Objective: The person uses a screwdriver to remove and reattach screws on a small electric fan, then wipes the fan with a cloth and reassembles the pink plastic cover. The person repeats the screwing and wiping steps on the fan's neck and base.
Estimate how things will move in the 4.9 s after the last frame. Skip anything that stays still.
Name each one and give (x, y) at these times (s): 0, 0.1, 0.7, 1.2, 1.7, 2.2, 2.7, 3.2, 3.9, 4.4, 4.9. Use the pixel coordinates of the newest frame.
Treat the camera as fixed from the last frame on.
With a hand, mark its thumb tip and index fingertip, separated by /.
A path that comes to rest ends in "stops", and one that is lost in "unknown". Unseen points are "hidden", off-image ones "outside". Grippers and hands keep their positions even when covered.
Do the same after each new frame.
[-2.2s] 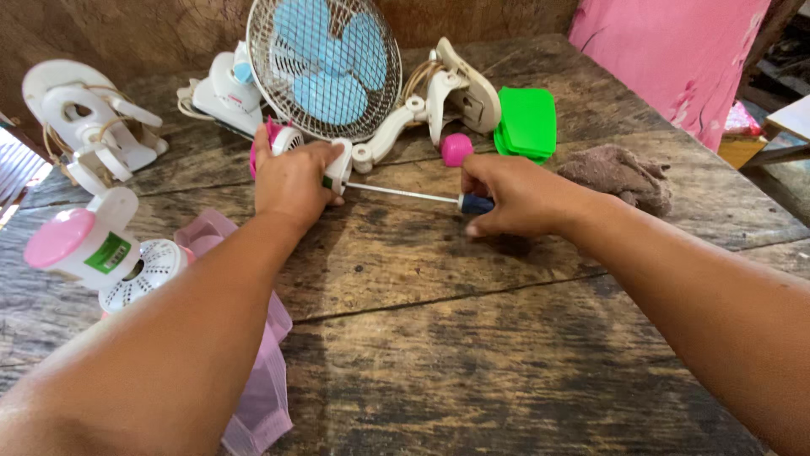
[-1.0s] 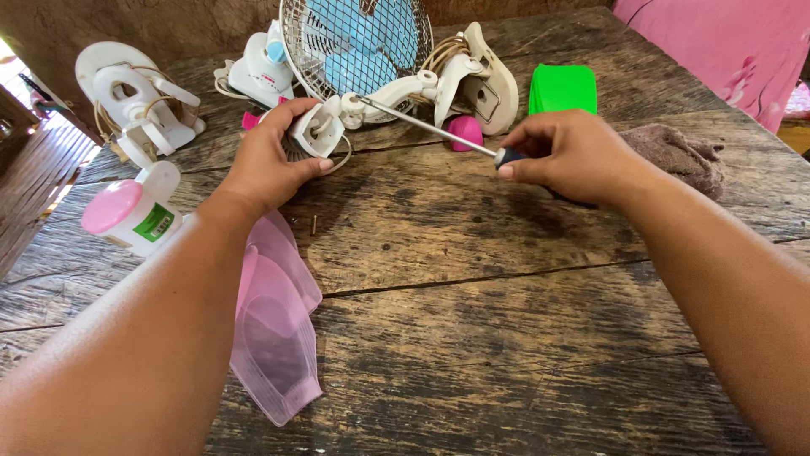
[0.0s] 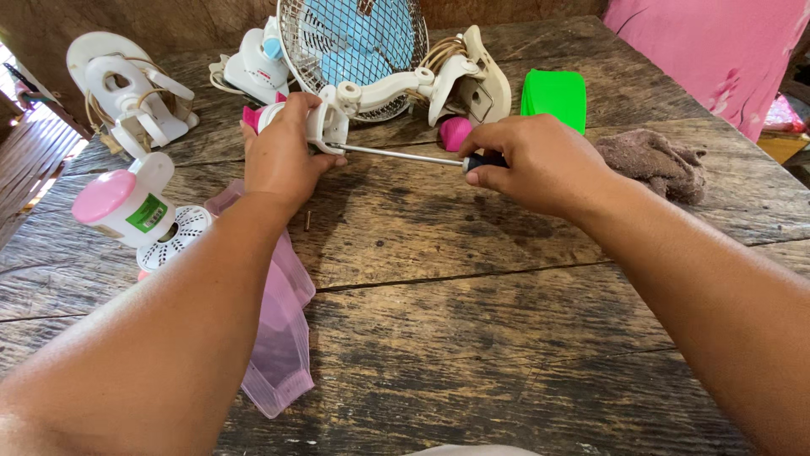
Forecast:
screwdriver with dark blue handle: (466, 163) (465, 162) (465, 139) (470, 149) (470, 158) (471, 148) (475, 162) (472, 147) (472, 129) (471, 135) (469, 154)
right hand: (465, 181)/(461, 151) (466, 180)/(461, 148) (469, 145)/(471, 133) (477, 171)/(474, 137) (458, 179)/(463, 156) (461, 161)/(480, 142) (471, 186)/(473, 147) (467, 163)/(479, 145) (485, 146)/(478, 117) (478, 147)/(486, 130) (468, 173)/(477, 160)

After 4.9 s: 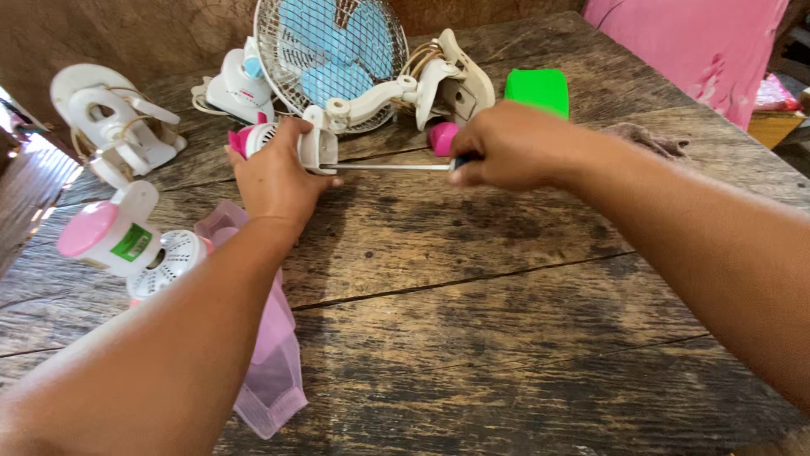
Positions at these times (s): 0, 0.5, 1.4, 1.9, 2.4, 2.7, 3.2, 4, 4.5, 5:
screwdriver with dark blue handle: (454, 166) (453, 154) (449, 148) (455, 165) (453, 152) (451, 159) (452, 151) (452, 167) (444, 145) (444, 163)
right hand: (453, 185)/(462, 171) (451, 161)/(479, 142) (446, 162)/(478, 158) (453, 190)/(453, 147) (449, 172)/(470, 151) (448, 178)/(471, 162) (444, 159)/(457, 137) (448, 178)/(458, 174) (455, 152)/(461, 140) (439, 161)/(445, 152)

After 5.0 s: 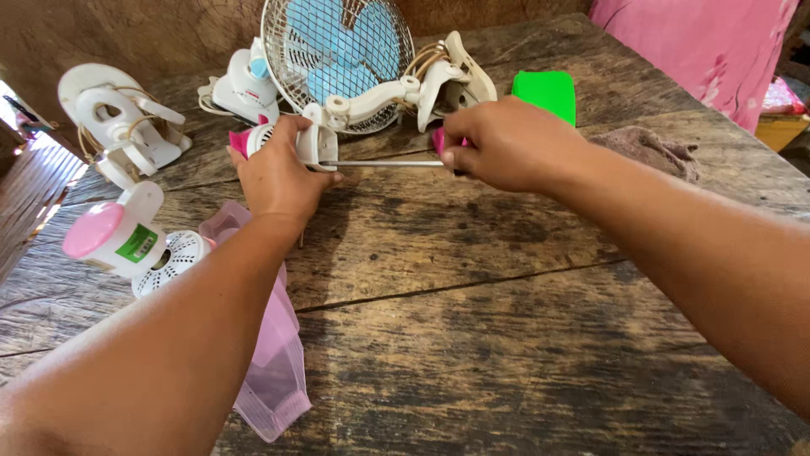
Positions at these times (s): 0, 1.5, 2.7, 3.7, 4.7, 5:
small white clip fan body with magenta hub: (313, 142) (314, 143) (366, 150) (375, 145) (355, 143) (359, 141)
screwdriver with dark blue handle: (449, 163) (482, 199) (464, 212) (464, 212) (444, 207) (420, 189)
left hand: (341, 177)/(306, 129) (338, 153)/(309, 115) (389, 154)/(368, 127) (394, 154)/(373, 120) (375, 149)/(352, 114) (376, 151)/(356, 120)
right hand: (445, 161)/(450, 152) (478, 213)/(486, 190) (442, 219)/(439, 176) (410, 153)/(397, 104) (463, 224)/(455, 191) (446, 201)/(434, 172)

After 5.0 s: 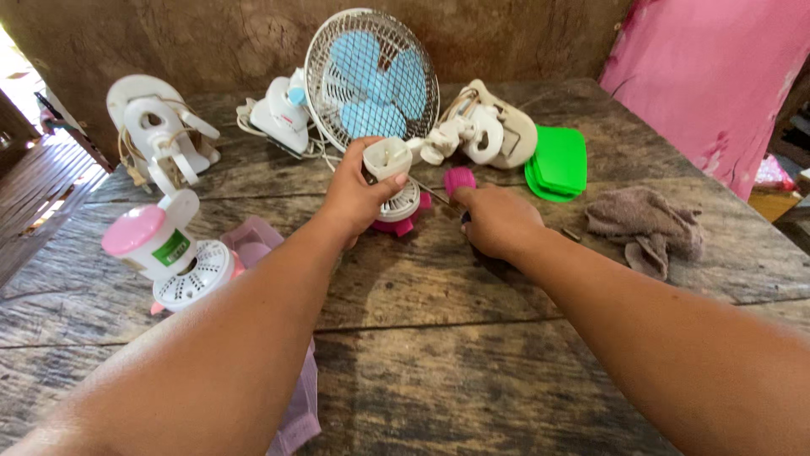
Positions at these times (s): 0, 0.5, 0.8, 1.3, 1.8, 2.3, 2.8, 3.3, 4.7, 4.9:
magenta plastic cap: (459, 181) (459, 181) (459, 181) (459, 181) (459, 181) (459, 181) (462, 186) (464, 174) (414, 124) (388, 116)
left hand: (405, 178)/(388, 148) (410, 168)/(390, 136) (409, 160)/(397, 148) (410, 175)/(395, 156) (411, 173)/(392, 157) (409, 173)/(384, 156) (412, 175)/(380, 157) (393, 179)/(385, 157) stops
right hand: (465, 231)/(455, 203) (441, 179)/(415, 116) (430, 180)/(413, 137) (452, 184)/(465, 99) (471, 173)/(475, 138) (456, 193)/(451, 173) (466, 200)/(456, 186) (452, 185)/(470, 151) (420, 147)/(413, 106) (397, 114)/(390, 96)

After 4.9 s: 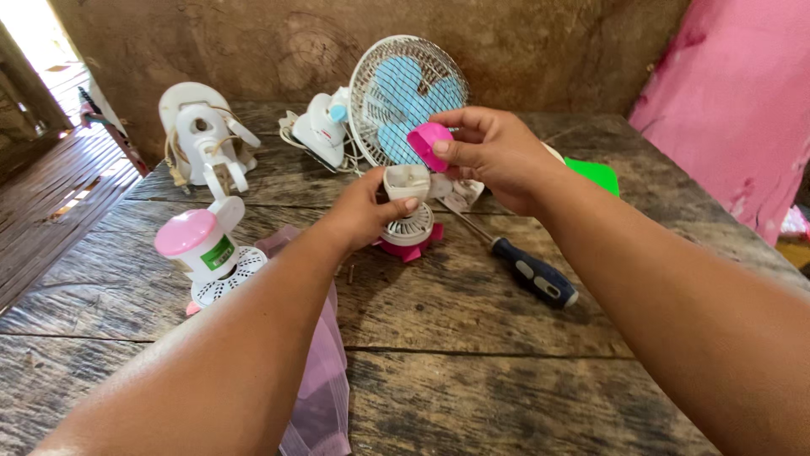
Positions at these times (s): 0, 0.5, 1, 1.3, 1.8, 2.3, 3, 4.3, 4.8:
magenta plastic cap: (430, 146) (417, 150) (409, 159) (406, 165) (407, 168) (411, 169) (411, 170) (437, 248) (442, 264)
left hand: (416, 203)/(411, 181) (420, 197)/(413, 178) (413, 200)/(404, 184) (419, 198)/(413, 177) (416, 200)/(412, 179) (386, 161)/(400, 165) (411, 177)/(411, 166) (406, 187)/(396, 156) (406, 192)/(399, 158)
right hand: (437, 144)/(430, 125) (422, 149)/(412, 132) (414, 172)/(403, 137) (411, 181)/(398, 141) (413, 186)/(399, 144) (410, 191)/(401, 143) (433, 201)/(422, 150) (455, 277)/(452, 231) (445, 200)/(431, 159)

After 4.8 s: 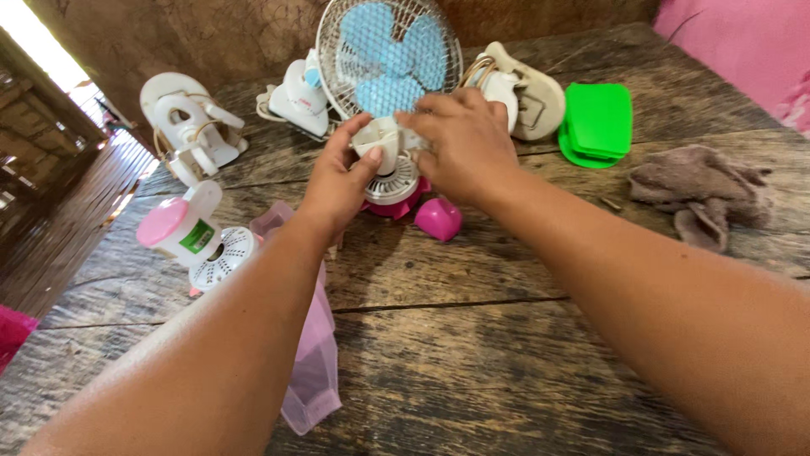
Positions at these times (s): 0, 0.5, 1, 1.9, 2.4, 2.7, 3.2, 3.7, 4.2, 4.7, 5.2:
brown cloth: (699, 190) (699, 190) (699, 190) (660, 140) (468, 206) (465, 207) (456, 218) (460, 209) (460, 207) (451, 232) (456, 210)
left hand: (380, 152)/(369, 117) (387, 155)/(379, 119) (377, 133)/(376, 118) (377, 136)/(372, 119) (377, 137)/(374, 121) (383, 141)/(379, 122) (386, 137)/(379, 119) (384, 139)/(380, 118) (390, 140)/(381, 119) (389, 143)/(378, 125) (379, 136)/(374, 113)
right hand: (419, 155)/(396, 111) (414, 158)/(402, 119) (603, 157)/(596, 143) (769, 19)/(761, 17) (412, 114)/(416, 111) (397, 117)/(403, 119) (407, 144)/(408, 125) (420, 125)/(414, 119) (405, 116)/(414, 126) (421, 147)/(405, 147) (401, 123)/(400, 120)

